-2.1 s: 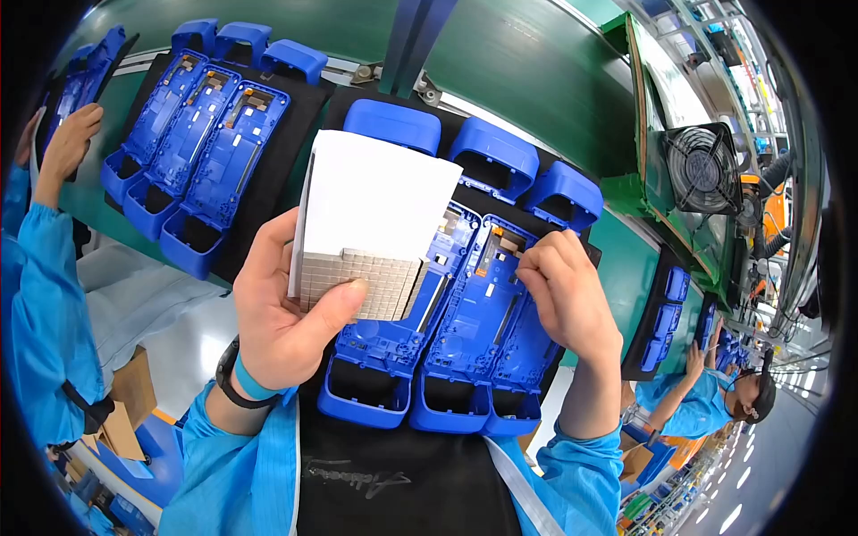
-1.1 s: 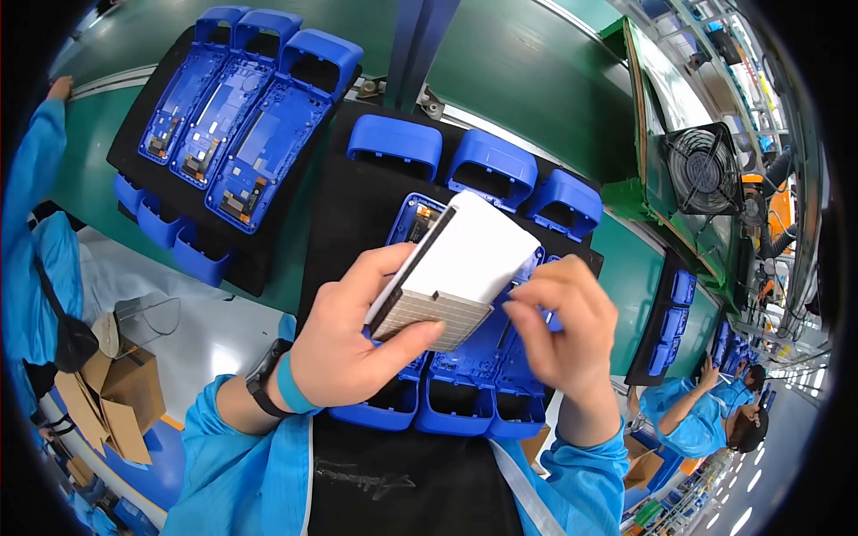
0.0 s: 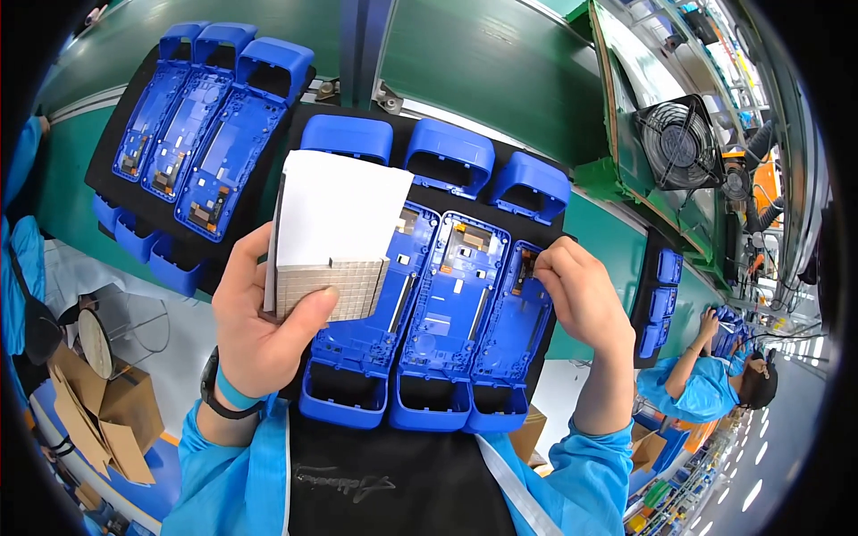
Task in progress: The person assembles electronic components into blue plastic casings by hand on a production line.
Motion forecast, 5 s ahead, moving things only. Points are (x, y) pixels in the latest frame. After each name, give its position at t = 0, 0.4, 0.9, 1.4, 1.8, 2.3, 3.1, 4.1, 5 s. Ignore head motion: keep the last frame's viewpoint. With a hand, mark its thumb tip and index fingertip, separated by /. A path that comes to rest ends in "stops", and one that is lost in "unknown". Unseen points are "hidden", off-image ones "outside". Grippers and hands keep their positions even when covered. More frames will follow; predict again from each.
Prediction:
white backing sheets with grey adhesive pads: (335, 239) (328, 242) (329, 240) (326, 240) (308, 234) (304, 238) (311, 326) (528, 341) (356, 270)
black foam tray with three blue casings: (446, 311) (446, 311) (446, 311) (446, 311) (446, 311) (446, 311) (465, 292) (548, 340) (643, 316)
left hand: (324, 296)/(294, 218) (315, 295)/(285, 222) (317, 293)/(287, 219) (316, 296)/(286, 221) (302, 287)/(268, 219) (301, 290)/(263, 223) (291, 340)/(302, 307) (519, 336)/(523, 328) (345, 313)/(339, 270)
right hand: (545, 273)/(545, 270) (543, 275)/(544, 271) (541, 277)/(542, 272) (544, 278)/(546, 275) (549, 294)/(553, 289) (546, 298)/(552, 291) (552, 331)/(555, 320) (581, 400)/(587, 388) (666, 358)/(667, 358)

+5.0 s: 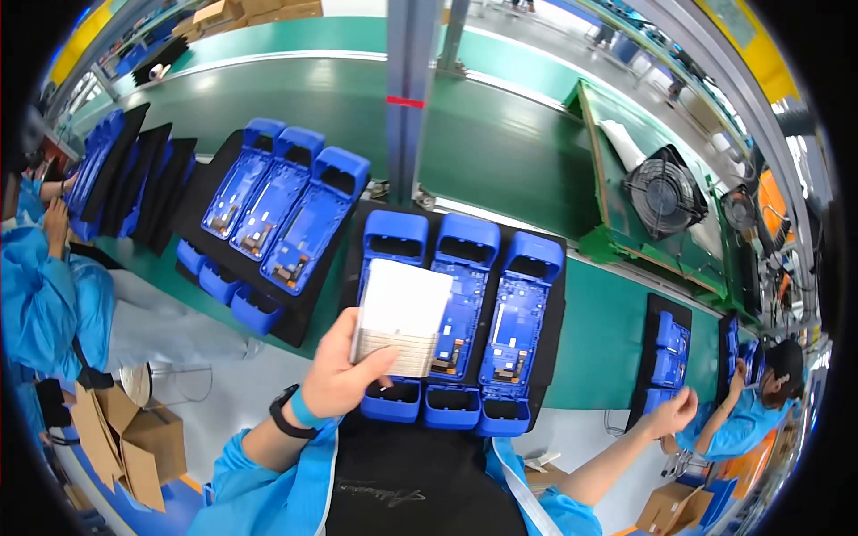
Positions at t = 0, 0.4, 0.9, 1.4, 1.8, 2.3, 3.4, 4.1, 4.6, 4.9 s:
white backing sheets with grey adhesive pads: (401, 319) (427, 321) (417, 306) (296, 297) (305, 300) stops
left hand: (392, 349)/(388, 320) (414, 357)/(410, 317) (406, 348)/(400, 311) (296, 328)/(282, 303) (306, 333)/(292, 308) stops
right hand: (688, 392)/(690, 392) (447, 338)/(444, 326) (427, 323)/(426, 320) (409, 309)/(406, 307) (393, 336)/(388, 333) (389, 338)/(384, 335) (401, 350)/(397, 347) (394, 351)/(387, 345) (385, 351)/(378, 344) (394, 346)/(387, 340)

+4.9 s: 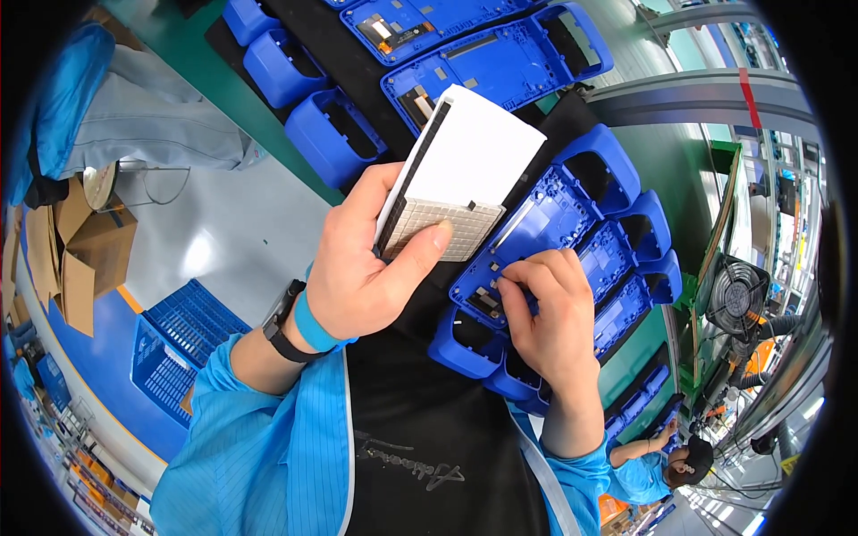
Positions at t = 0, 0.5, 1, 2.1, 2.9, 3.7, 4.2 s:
right hand: (509, 283)/(511, 275) (509, 290)/(513, 283) (524, 295)/(526, 289) (516, 300)/(517, 289) (523, 300)/(511, 285) (517, 296)/(510, 288) (512, 298)/(515, 283)

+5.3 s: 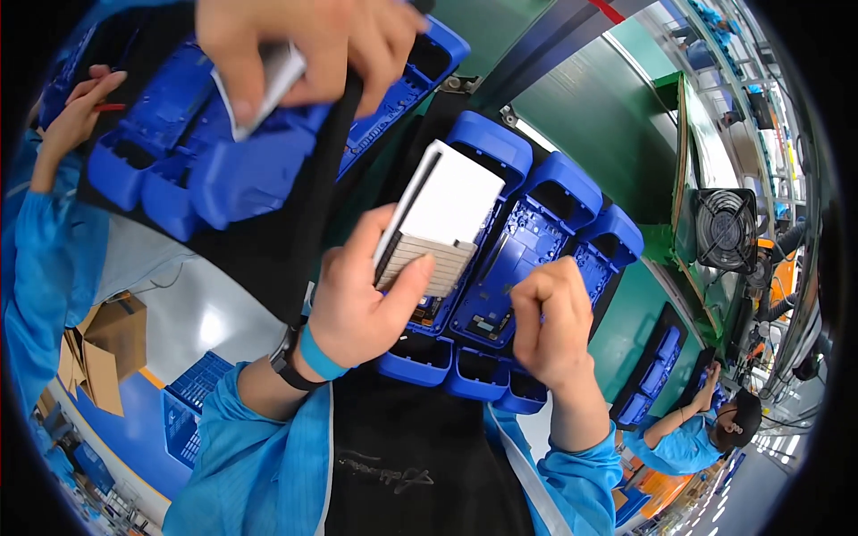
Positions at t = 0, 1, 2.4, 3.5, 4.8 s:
white backing sheets with grey adhesive pads: (437, 221) (477, 269) (433, 224) (412, 227) (427, 245)
left hand: (429, 263)/(416, 213) (458, 306)/(462, 258) (415, 267)/(403, 213) (398, 271)/(389, 219) (412, 289)/(403, 234)
right hand: (520, 284)/(523, 289) (493, 291)/(497, 283) (533, 272)/(534, 271) (497, 301)/(497, 295) (510, 322)/(507, 316)

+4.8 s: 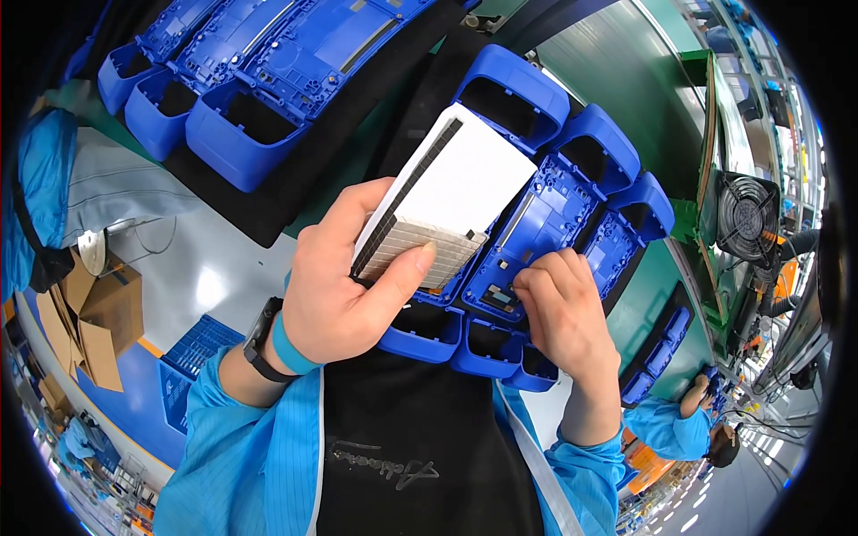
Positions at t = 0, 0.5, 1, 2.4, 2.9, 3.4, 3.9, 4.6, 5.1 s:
white backing sheets with grey adhesive pads: (441, 201) (496, 246) (567, 261) (505, 224) (504, 221) (487, 206) (383, 162) (428, 247) (591, 316)
black foam tray with three blue casings: (539, 228) (539, 228) (539, 228) (539, 228) (539, 228) (539, 228) (539, 228) (562, 243) (596, 333)
left hand: (421, 254)/(411, 187) (469, 293)/(471, 231) (501, 287)/(535, 252) (480, 275)/(473, 210) (476, 271)/(467, 206) (461, 260)/(447, 191) (344, 195)/(341, 150) (383, 269)/(408, 187) (590, 307)/(588, 296)
right hand: (526, 292)/(524, 286) (534, 290)/(545, 279) (543, 291)/(556, 292) (572, 306)/(575, 302) (575, 321)/(579, 319) (569, 329)/(573, 324) (571, 329)/(576, 319) (609, 337)/(621, 315) (571, 402)/(579, 394)

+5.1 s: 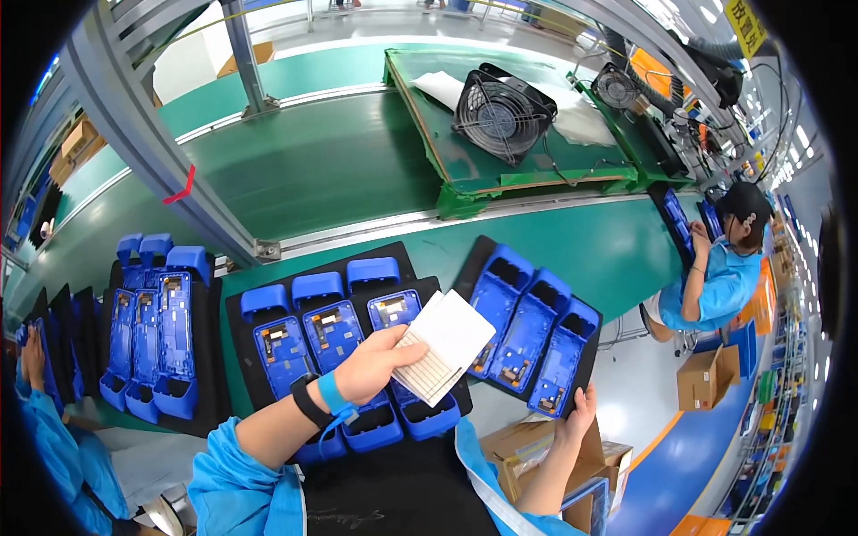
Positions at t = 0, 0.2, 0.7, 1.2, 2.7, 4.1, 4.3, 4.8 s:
white backing sheets with grey adhesive pads: (441, 347) (394, 349) (299, 357) (282, 363) (326, 368) (238, 388) (242, 388) (248, 388)
black foam tray with three blue casings: (528, 330) (560, 324) (598, 280) (588, 291) (571, 277) stops
left hand: (419, 347)/(433, 335) (369, 363)/(384, 337) (286, 381)/(290, 357) (270, 382)/(275, 364) (315, 394)/(323, 379) (247, 414)/(230, 396) (254, 415)/(238, 396) (259, 412)/(246, 396)
right hand: (580, 388)/(583, 374) (595, 388)/(598, 380) (631, 335)/(634, 326) (640, 273)/(639, 254) (369, 379)/(359, 373) (294, 331)/(295, 328) stops

